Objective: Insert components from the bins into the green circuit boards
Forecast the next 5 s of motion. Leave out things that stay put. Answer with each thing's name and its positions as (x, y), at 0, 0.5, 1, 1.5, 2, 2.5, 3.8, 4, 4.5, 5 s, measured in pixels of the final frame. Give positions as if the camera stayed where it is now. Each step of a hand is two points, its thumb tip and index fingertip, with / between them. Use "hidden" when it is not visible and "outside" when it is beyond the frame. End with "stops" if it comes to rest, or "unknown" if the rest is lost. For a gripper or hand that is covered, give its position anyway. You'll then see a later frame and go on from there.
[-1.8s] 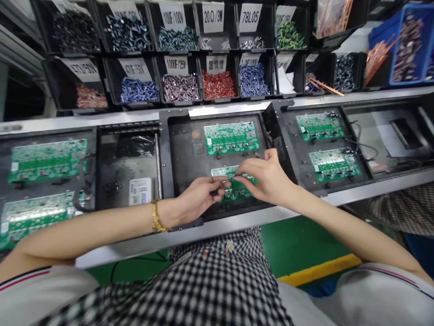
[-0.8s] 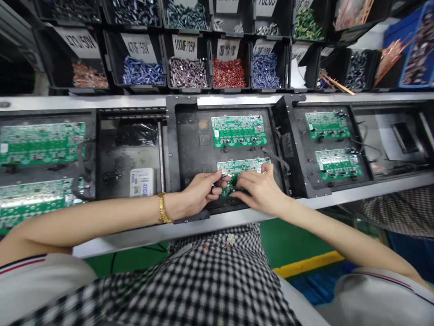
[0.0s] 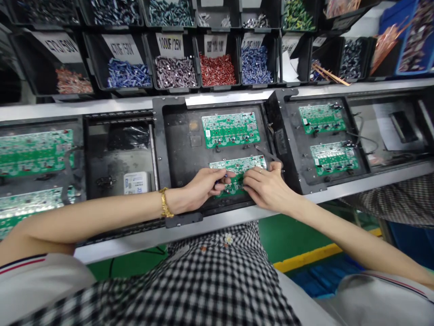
bunch of brown capacitors: hidden hidden (187, 71) (165, 37) (238, 173) (245, 186) (247, 174) (247, 172) (242, 169) (240, 149)
left hand: (228, 170)/(234, 177) (227, 127)/(224, 147) (194, 78)/(192, 73) (162, 20)/(161, 14) (242, 162)/(249, 177) (250, 177)/(256, 180) (255, 167)/(259, 171) (254, 162)/(256, 173) (249, 157)/(249, 171) (244, 138)/(250, 146)
right hand: (246, 185)/(248, 188) (249, 174)/(247, 176) (267, 179)/(258, 184) (269, 180)/(258, 185) (261, 179)/(261, 180) (260, 158)/(260, 160) (265, 157)/(261, 161) (267, 157)/(263, 162) (264, 158)/(260, 162) (253, 134)/(251, 137)

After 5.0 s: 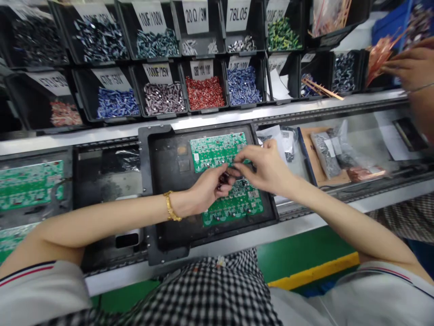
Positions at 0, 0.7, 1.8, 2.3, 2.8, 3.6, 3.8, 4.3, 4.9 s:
bunch of brown capacitors: (225, 178) (219, 147) hidden hidden hidden hidden hidden hidden hidden
bunch of black capacitors: hidden hidden hidden hidden (118, 58) (221, 149) (223, 152) (224, 149) (226, 146)
left hand: (230, 166)/(236, 176) (224, 140)/(229, 145) unknown
right hand: (239, 162)/(238, 164) (238, 133)/(235, 136) (239, 133)/(238, 138) (239, 81)/(241, 90) (240, 74)/(237, 82) (244, 130)/(242, 134) stops

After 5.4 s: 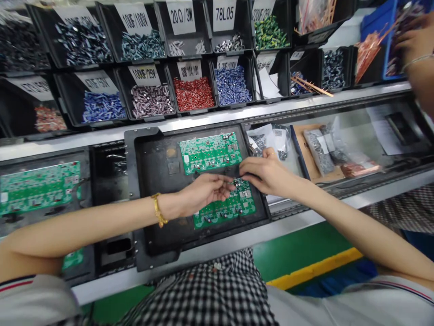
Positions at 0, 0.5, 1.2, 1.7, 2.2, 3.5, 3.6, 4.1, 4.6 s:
bunch of black capacitors: hidden hidden hidden hidden hidden (40, 14) (57, 24) (202, 144) (209, 160)
left hand: (228, 182)/(236, 182) (233, 184)/(235, 189) (232, 179)/(232, 191) (235, 187)/(238, 193) (232, 182)/(230, 190) outside outside (204, 140)/(209, 146) (214, 145)/(214, 157)
right hand: (245, 172)/(241, 177) (245, 177)/(242, 181) (242, 180)/(243, 183) (248, 174)/(243, 179) (246, 175)/(244, 181) (231, 127)/(230, 132) (231, 127)/(230, 131) (227, 126)/(229, 133) (213, 151)/(217, 154)

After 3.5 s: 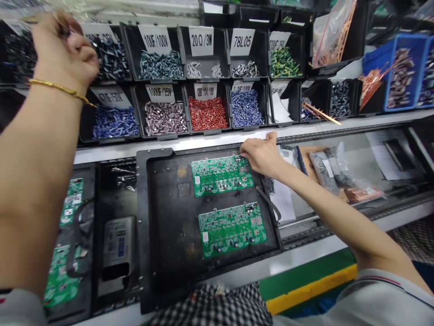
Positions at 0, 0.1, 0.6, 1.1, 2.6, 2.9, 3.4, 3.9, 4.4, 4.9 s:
bunch of black capacitors: (65, 32) (82, 44) (220, 172) (226, 188) (219, 199) (219, 195) (211, 203) (208, 197) (196, 218) (190, 217)
left hand: (53, 16)/(79, 18) (76, 17)/(90, 8) (222, 167)/(227, 174) (231, 173)/(232, 187) (221, 192)/(229, 193) (222, 185)/(227, 193) (215, 195)/(221, 200) (213, 185)/(217, 197) (197, 212)/(205, 211) (195, 208)/(199, 210)
right hand: (245, 151)/(243, 155) (245, 151)/(242, 154) (242, 150)/(241, 155) (232, 181)/(234, 182) (248, 160)/(245, 161) (247, 160)/(244, 160) (247, 159)/(242, 160) (240, 164)/(241, 164) (201, 187)/(201, 186) (196, 188)/(200, 184)

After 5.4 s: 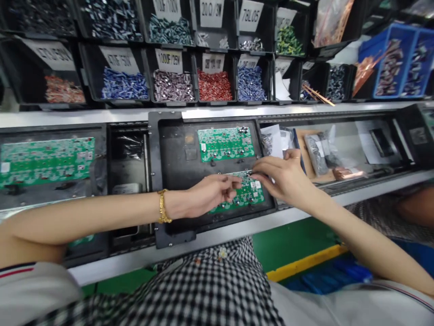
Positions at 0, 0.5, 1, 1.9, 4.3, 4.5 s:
black tray with two green circuit boards: (41, 195) (41, 195) (41, 195) (41, 195) (100, 202) (104, 199)
left hand: (234, 183)/(244, 183) (242, 181)/(246, 187) (240, 179)/(246, 187) (149, 234)/(135, 246) outside outside
right hand: (252, 174)/(252, 175) (261, 174)/(259, 174) (260, 174)/(259, 174) (219, 200)/(217, 201) (129, 185)/(92, 164) (132, 185)/(113, 164)

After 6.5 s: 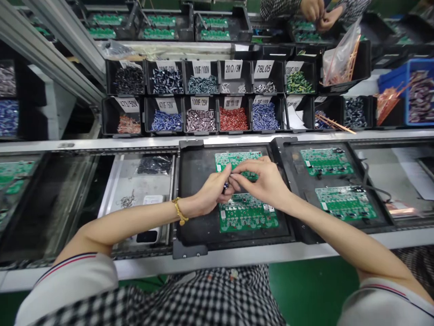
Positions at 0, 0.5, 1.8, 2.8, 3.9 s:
bunch of blue capacitors: (227, 185) (221, 199) (229, 197) (236, 199) (229, 207)
left hand: (233, 162)/(234, 187) (229, 189)/(235, 193) (239, 187)/(246, 189) (243, 190)/(250, 192) (236, 195)/(237, 199)
right hand: (234, 174)/(234, 180) (233, 171)/(229, 175) (242, 170)/(246, 173) (259, 170)/(258, 173) (240, 200)/(239, 200)

